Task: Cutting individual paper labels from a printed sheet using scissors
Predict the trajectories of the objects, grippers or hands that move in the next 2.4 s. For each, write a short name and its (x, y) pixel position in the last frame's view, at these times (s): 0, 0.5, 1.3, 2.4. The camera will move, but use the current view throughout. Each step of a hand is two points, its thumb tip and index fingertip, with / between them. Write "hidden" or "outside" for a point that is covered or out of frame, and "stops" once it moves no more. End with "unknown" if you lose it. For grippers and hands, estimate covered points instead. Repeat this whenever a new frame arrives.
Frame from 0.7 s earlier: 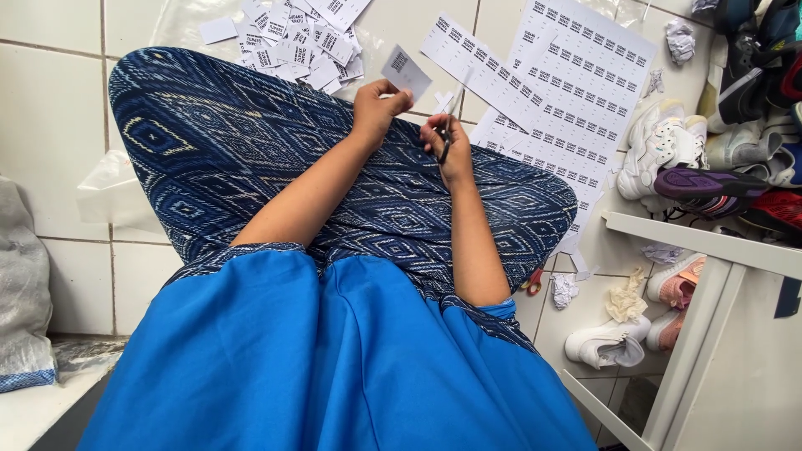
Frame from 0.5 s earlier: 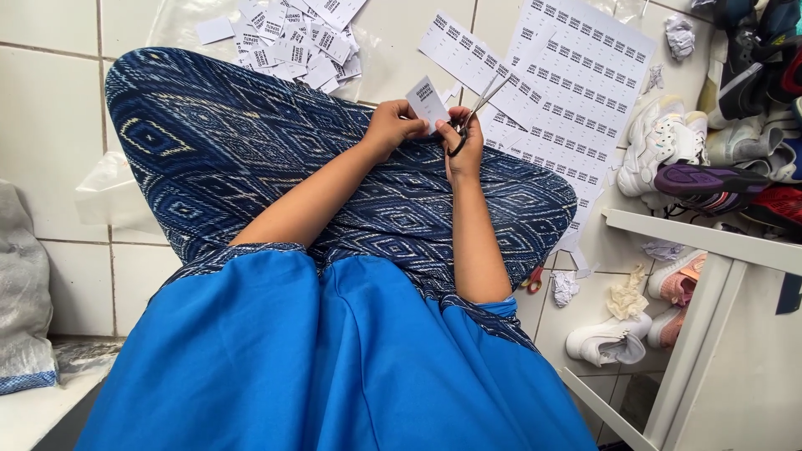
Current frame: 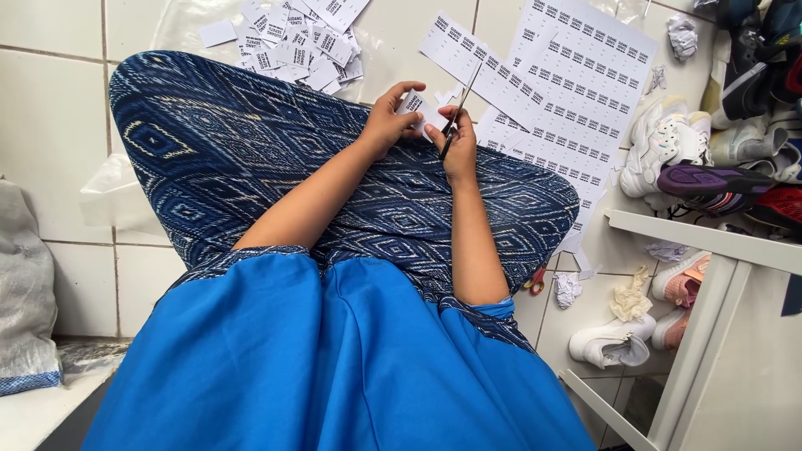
black-handled scissors: (457, 113) (431, 127) stops
small white printed paper label: (420, 113) (407, 85) (412, 92) (414, 91)
left hand: (421, 117)/(424, 88) (406, 87)/(397, 67) (419, 100)/(405, 82) (421, 99)/(407, 81)
right hand: (426, 125)/(442, 112) (410, 146)/(415, 138) (413, 143)/(409, 133) (415, 137)/(410, 133)

